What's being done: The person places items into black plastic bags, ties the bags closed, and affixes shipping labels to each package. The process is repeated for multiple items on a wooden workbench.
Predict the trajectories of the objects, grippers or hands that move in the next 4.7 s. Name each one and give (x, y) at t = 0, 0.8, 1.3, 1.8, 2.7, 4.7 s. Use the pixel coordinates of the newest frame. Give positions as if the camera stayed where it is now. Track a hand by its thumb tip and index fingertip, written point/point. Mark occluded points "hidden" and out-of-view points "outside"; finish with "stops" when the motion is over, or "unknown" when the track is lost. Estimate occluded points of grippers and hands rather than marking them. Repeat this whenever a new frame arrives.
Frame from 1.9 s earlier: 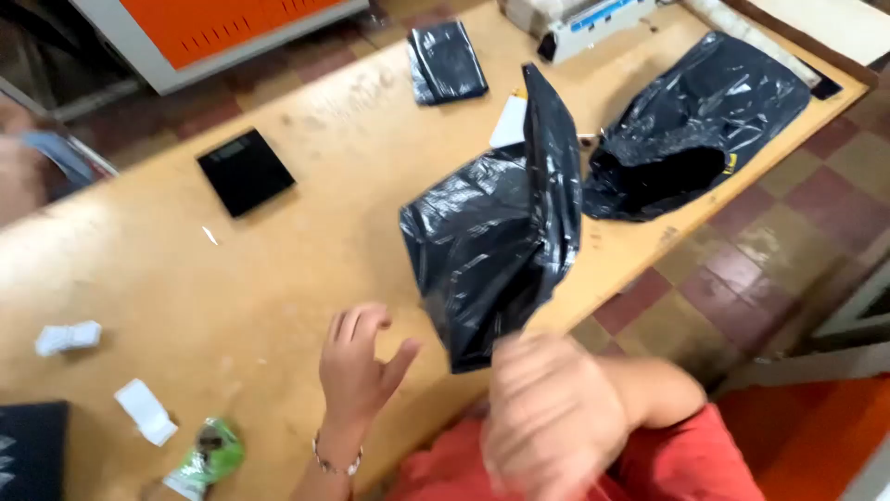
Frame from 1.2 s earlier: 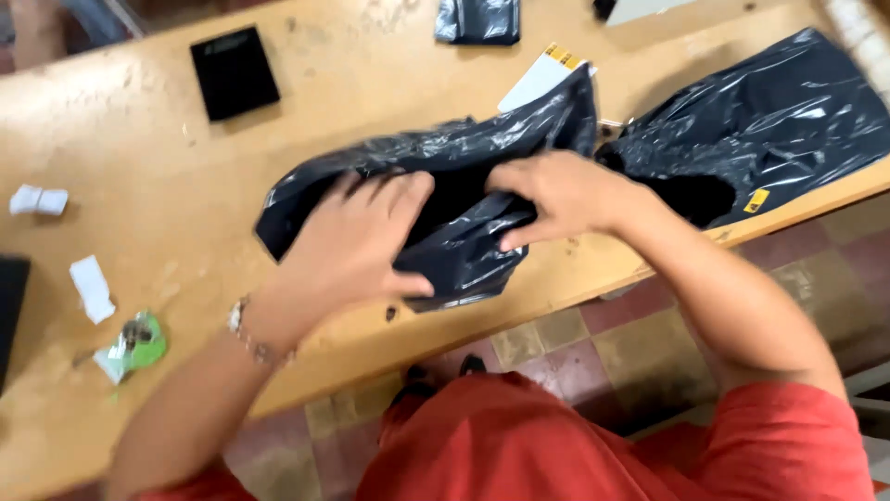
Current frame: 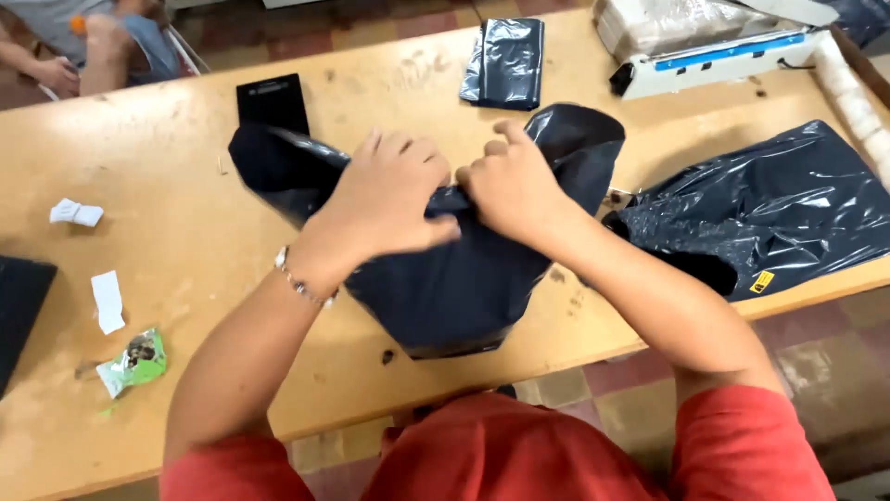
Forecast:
black plastic bag package: (438, 250) (452, 256) (463, 251) (443, 265) (434, 278) (445, 292)
long silver hex key: (623, 192) (623, 192) (606, 188) (583, 180) (464, 183) hidden
left hand: (453, 231)/(438, 187) (447, 288)/(450, 272) (444, 278)/(450, 265) (449, 267)/(441, 255) (443, 256)/(443, 263) (444, 256)/(450, 247)
right hand: (475, 193)/(470, 181) (460, 278)/(461, 281) (615, 184)/(619, 186) (593, 194)/(597, 191) (463, 173)/(461, 169) (573, 188)/(583, 193)

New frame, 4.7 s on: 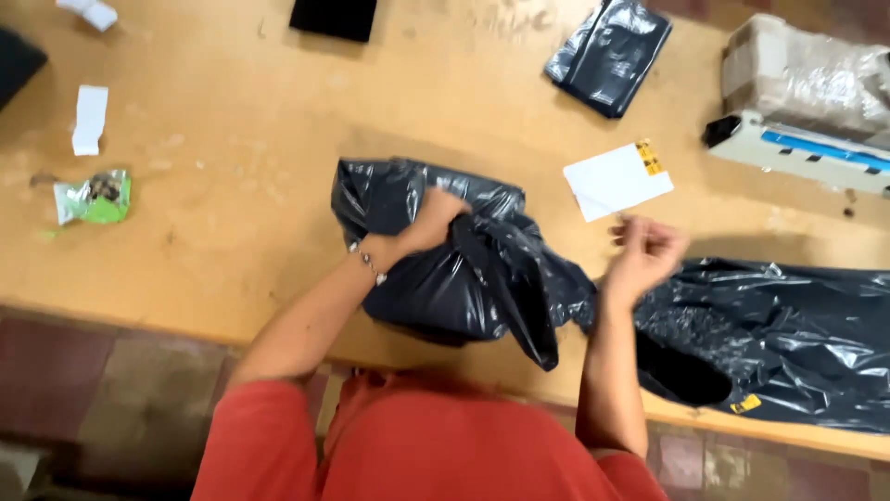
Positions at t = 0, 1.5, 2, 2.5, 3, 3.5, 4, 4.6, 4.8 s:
black plastic bag package: (445, 257) (438, 235) (435, 236) (443, 247) (438, 233) stops
left hand: (460, 219)/(471, 212) (413, 222)/(413, 220) (408, 227)/(399, 218) (395, 214)/(394, 193) (418, 237)/(413, 227) (408, 245)/(389, 240) (412, 236)/(391, 238) (409, 233)/(407, 224) (406, 232)/(397, 228)
right hand: (630, 218)/(639, 229) (458, 236)/(462, 229) (449, 239)/(460, 223) (452, 226)/(467, 232) (462, 238)/(479, 244) (468, 242)/(477, 258) (471, 231)/(481, 252) (471, 242)/(481, 241) (477, 237)/(487, 243)

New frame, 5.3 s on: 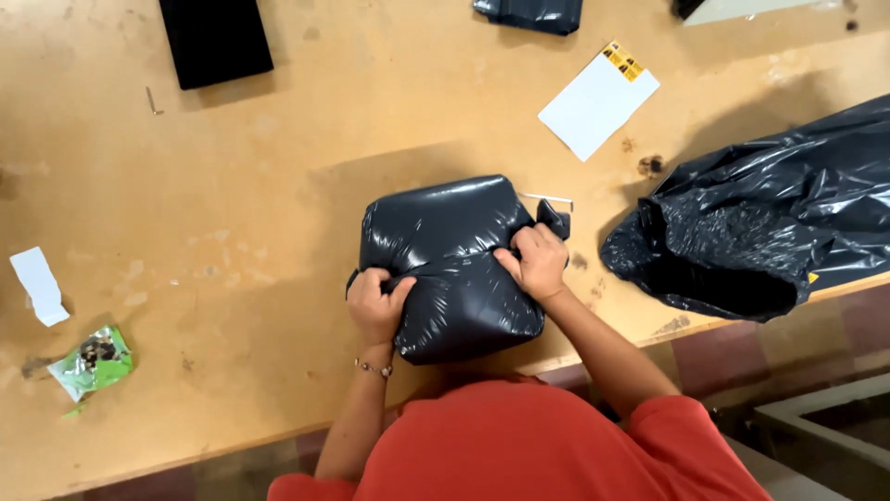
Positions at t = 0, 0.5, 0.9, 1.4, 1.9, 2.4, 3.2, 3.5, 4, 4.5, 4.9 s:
black plastic bag package: (451, 267) (459, 268) (460, 278) (453, 306) (463, 312) (453, 331) (458, 321) (465, 327) (458, 316) (462, 313) (458, 307)
left hand: (415, 279)/(388, 282) (421, 277)/(384, 284) (417, 278)/(386, 289) (513, 311)/(503, 314) (483, 340)/(457, 340) (466, 281)/(456, 274) (447, 299)/(451, 294) (459, 338)/(456, 325) (455, 330)/(449, 336) (455, 326)/(452, 324) (479, 333)/(444, 325)
right hand: (494, 253)/(517, 249) (497, 257)/(527, 249) (538, 257)/(517, 276) (409, 299)/(418, 319) (420, 293)/(431, 298) (470, 313)/(462, 318) (456, 316)/(466, 322) (459, 301)/(462, 309) (463, 296)/(452, 291) (468, 299)/(455, 291) (471, 296)/(455, 282)

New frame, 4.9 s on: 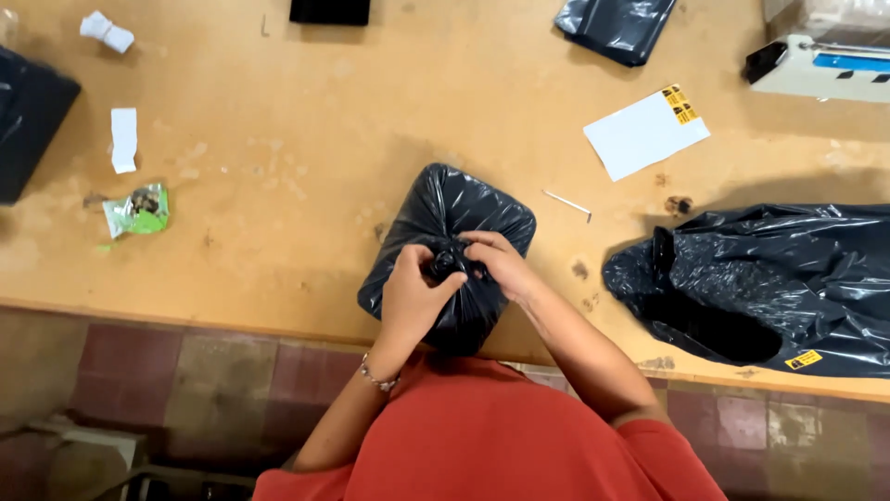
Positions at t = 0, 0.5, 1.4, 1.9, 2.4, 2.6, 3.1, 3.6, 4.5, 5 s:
black plastic bag package: (448, 257) (449, 259) (442, 232) (436, 190) (443, 224) (441, 222) (430, 250) (428, 265) (425, 260) (432, 256)
left hand: (456, 277)/(429, 264) (453, 278)/(426, 277) (434, 245)/(430, 268) (432, 260)/(402, 252) (401, 276)/(374, 274) (398, 277)/(377, 276) (380, 285)/(376, 279) (464, 234)/(459, 222) (418, 251)/(427, 248) (426, 242)/(442, 227)
right hand: (464, 257)/(455, 243) (464, 260)/(453, 244) (459, 255)/(467, 250) (457, 224)/(494, 226) (481, 243)/(511, 242) (481, 240)/(511, 241) (482, 242)/(505, 251) (445, 262)/(444, 274) (426, 262)/(425, 270) (427, 262)/(428, 262)

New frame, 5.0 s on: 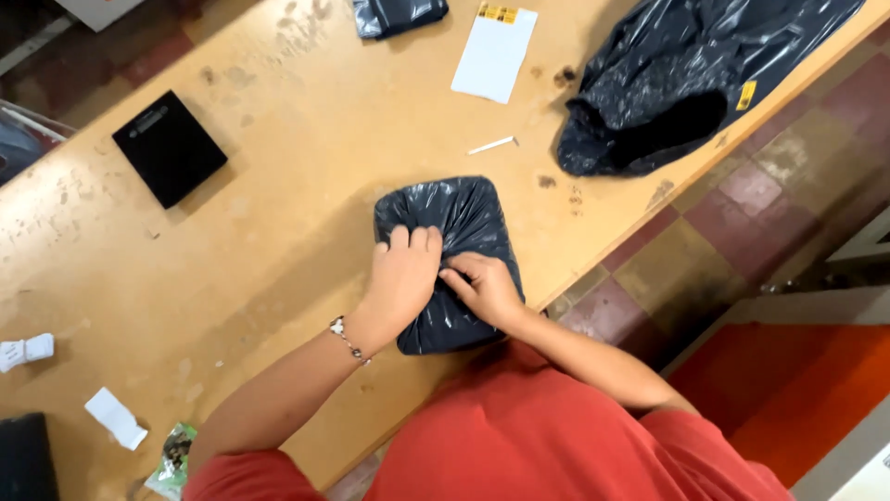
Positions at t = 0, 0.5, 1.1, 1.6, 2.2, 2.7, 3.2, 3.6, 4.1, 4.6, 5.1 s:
black plastic bag package: (445, 264) (447, 271) (435, 265) (359, 264) stops
white label sheet: (495, 53) (495, 53) (495, 53) (495, 53) (491, 71) (509, 160) (542, 284) (558, 291) (583, 257) (594, 230) (592, 221)
small yellow sticker: hidden hidden hidden hidden hidden (460, 133) (503, 240) (520, 248) (544, 215) (551, 192) (548, 187)
left hand: (429, 262)/(430, 240) (428, 232)/(414, 240) (375, 251)/(393, 268) (291, 325)/(279, 315) (455, 302)/(431, 289) (485, 190)/(447, 182) (515, 263)/(509, 255) (529, 266)/(525, 258) (550, 232)/(556, 227) (556, 211)/(564, 208) (553, 206)/(561, 200)
right hand: (444, 276)/(444, 276) (465, 293)/(480, 296) (489, 230)/(482, 242) (434, 171)/(421, 148) (522, 52)/(530, 35) (516, 124)/(493, 70) (513, 264)/(506, 252) (524, 260)/(524, 254) (554, 218)/(556, 219) (561, 198)/(560, 195) (559, 188)/(558, 188)

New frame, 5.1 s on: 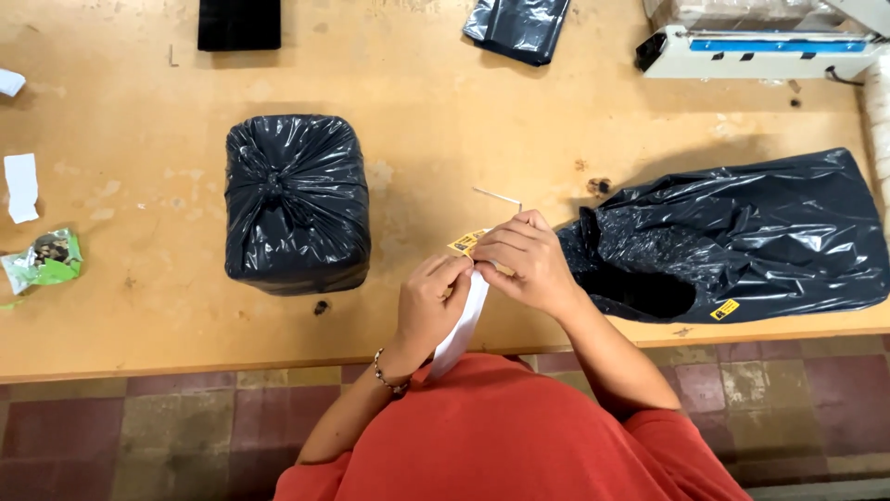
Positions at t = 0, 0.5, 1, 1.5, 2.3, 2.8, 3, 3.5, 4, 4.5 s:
white label sheet: (466, 303) (465, 302) (467, 301) (466, 303) (467, 306) (466, 305) (466, 306) (491, 259) (522, 161) (522, 161)
small yellow sticker: (470, 250) (470, 249) (470, 251) (469, 252) (471, 254) (468, 253) (469, 252) (524, 200) (495, 234) (381, 335)
left hand: (465, 270)/(474, 269) (465, 267)/(473, 265) (467, 267)/(475, 268) (465, 268)/(472, 268) (466, 272)/(474, 270) (464, 272)/(471, 270) (465, 270)/(472, 268) (473, 206)/(472, 199) (500, 241)/(493, 245) (378, 343)/(372, 344)
right hand: (474, 258)/(474, 257) (471, 254)/(473, 254) (473, 255)/(475, 257) (469, 259)/(471, 257) (470, 259)/(475, 260) (473, 257)/(472, 259) (476, 253)/(473, 257) (553, 212)/(548, 210) (504, 239)/(505, 242) (385, 320)/(384, 313)

